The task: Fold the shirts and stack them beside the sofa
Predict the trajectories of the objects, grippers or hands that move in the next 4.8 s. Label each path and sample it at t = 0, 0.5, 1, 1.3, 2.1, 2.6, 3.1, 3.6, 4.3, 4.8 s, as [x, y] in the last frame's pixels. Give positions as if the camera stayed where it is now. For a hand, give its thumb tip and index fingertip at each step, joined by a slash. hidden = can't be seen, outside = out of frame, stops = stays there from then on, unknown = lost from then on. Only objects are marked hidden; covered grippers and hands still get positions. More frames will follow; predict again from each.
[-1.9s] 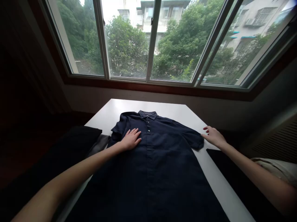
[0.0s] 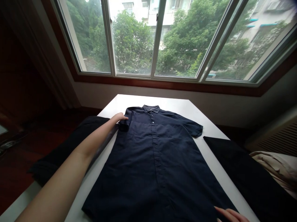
navy short-sleeved button shirt: [155, 154] [154, 152] [154, 151] [154, 149] [153, 146] [155, 145] [154, 144] [155, 149] stops
left hand: [127, 119]/[124, 118] [116, 109]/[116, 109] [131, 114]/[132, 111] [146, 119]/[143, 116] [146, 112]/[143, 110] [147, 111]/[144, 108] [124, 115]/[121, 111] [120, 119]/[116, 115] [122, 116]/[123, 109] [133, 124]/[134, 120]

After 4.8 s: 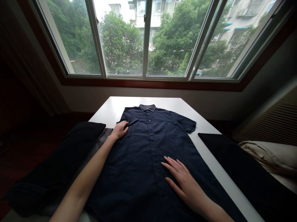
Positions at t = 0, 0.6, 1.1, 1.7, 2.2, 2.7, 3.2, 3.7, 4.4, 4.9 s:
right hand: [167, 179]/[161, 163] [190, 131]/[189, 128] unknown

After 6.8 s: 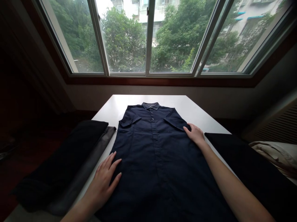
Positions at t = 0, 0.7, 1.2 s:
left hand: [118, 174]/[122, 159] [108, 169]/[109, 159] [105, 173]/[109, 158]
right hand: [184, 127]/[186, 124] [184, 127]/[186, 124] [182, 122]/[183, 117]

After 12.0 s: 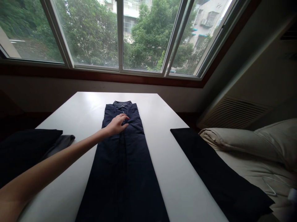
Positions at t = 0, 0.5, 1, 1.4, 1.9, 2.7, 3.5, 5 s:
navy short-sleeved button shirt: [123, 151] [123, 151] [123, 151] [123, 151] [123, 151] [123, 151] [124, 158] hidden
left hand: [128, 125]/[130, 120] [116, 215]/[122, 184] outside outside outside outside outside unknown

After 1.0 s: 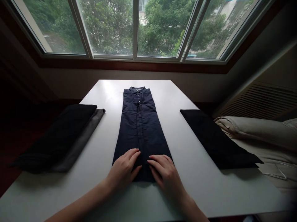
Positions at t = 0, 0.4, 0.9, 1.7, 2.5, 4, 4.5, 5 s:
navy short-sleeved button shirt: [141, 126] [141, 126] [141, 126] [141, 126] [141, 128] hidden [146, 144] [142, 129]
left hand: [138, 165]/[140, 153] [139, 162]/[139, 166] [141, 163]/[142, 165] [143, 170]/[145, 169] [110, 168]/[121, 169] unknown
right hand: [154, 166]/[147, 161] [153, 165]/[147, 163] [152, 165]/[146, 162] [150, 168]/[142, 163] [173, 170]/[153, 161] unknown

